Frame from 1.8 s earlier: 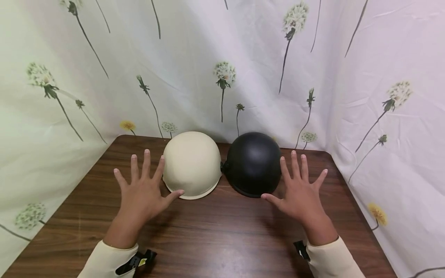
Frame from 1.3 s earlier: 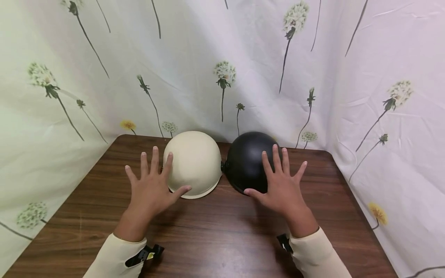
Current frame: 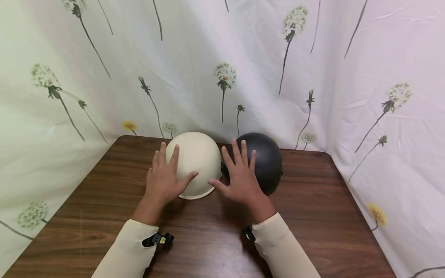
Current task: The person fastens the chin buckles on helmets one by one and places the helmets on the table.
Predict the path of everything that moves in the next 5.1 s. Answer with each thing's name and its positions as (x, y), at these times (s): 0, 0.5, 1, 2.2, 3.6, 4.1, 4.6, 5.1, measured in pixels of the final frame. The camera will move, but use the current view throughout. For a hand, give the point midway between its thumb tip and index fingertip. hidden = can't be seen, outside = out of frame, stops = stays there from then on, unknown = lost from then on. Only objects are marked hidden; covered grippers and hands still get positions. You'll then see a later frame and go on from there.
left hand: (178, 158) (178, 157) (178, 158) (179, 160) (174, 160) (171, 160) (168, 161) (162, 162)
right hand: (208, 163) (199, 161) (194, 161) (195, 162) (191, 166) (188, 168) (186, 169) (184, 171)

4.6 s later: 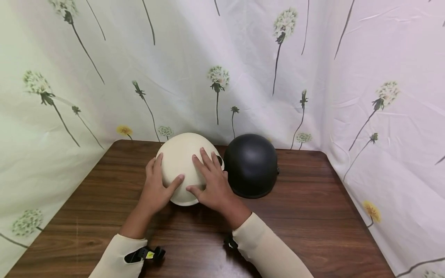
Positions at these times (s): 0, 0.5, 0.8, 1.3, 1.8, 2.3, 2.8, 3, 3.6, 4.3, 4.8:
cream helmet: (188, 168) (189, 168) (187, 168) (186, 164) (187, 162) (186, 162) (177, 160) (174, 160) (169, 166) (174, 167) (176, 168)
left hand: (163, 164) (158, 166) (155, 165) (153, 164) (154, 165) (157, 165) (152, 166) (150, 166) (129, 162) (138, 164) (143, 166)
right hand: (181, 171) (179, 173) (180, 174) (179, 173) (180, 172) (179, 174) (178, 176) (177, 176) (174, 181) (178, 178) (179, 177)

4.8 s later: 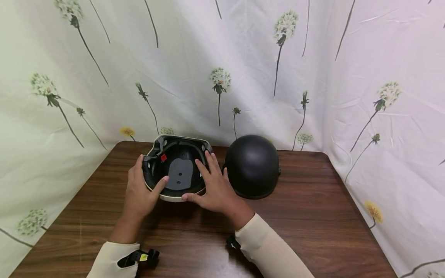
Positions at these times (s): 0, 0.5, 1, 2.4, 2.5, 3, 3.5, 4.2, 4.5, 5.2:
left hand: (146, 166) (149, 169) (153, 170) (159, 163) (159, 163) (156, 164) (153, 163) stops
right hand: (182, 177) (182, 177) (185, 178) (203, 156) (204, 157) (204, 152) (213, 139) (210, 128) (215, 128) (219, 130)

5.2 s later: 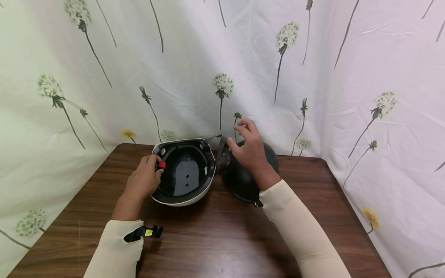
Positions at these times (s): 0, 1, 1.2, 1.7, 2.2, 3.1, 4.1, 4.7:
right hand: (222, 133) (217, 138) (221, 133) (236, 119) (242, 114) (205, 150) (179, 156) (170, 156)

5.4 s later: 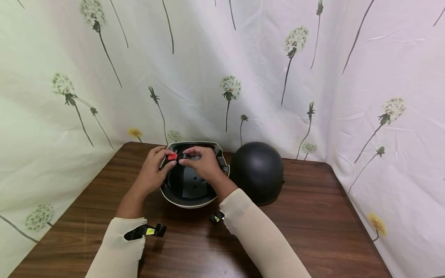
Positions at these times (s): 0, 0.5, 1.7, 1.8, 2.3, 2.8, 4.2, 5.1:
cream helmet: (193, 175) (192, 175) (192, 175) (193, 175) (193, 175) (194, 174) (193, 175) (204, 176)
left hand: (165, 158) (166, 161) (166, 162) (166, 162) (168, 162) (168, 162) (164, 169) (179, 177)
right hand: (172, 157) (172, 160) (174, 161) (175, 161) (184, 159) (199, 157) (206, 158) (199, 157)

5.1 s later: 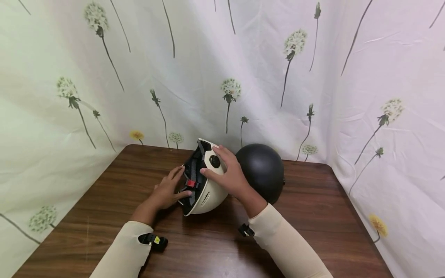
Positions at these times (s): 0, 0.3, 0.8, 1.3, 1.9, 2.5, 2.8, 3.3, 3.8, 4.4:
left hand: (180, 178) (181, 179) (179, 149) (199, 145) (197, 145) (196, 146) (190, 146) (171, 150) (164, 152) (160, 154)
right hand: (200, 158) (199, 157) (200, 158) (200, 158) (211, 162) (210, 164) (206, 165) (190, 168) (201, 171) (203, 171)

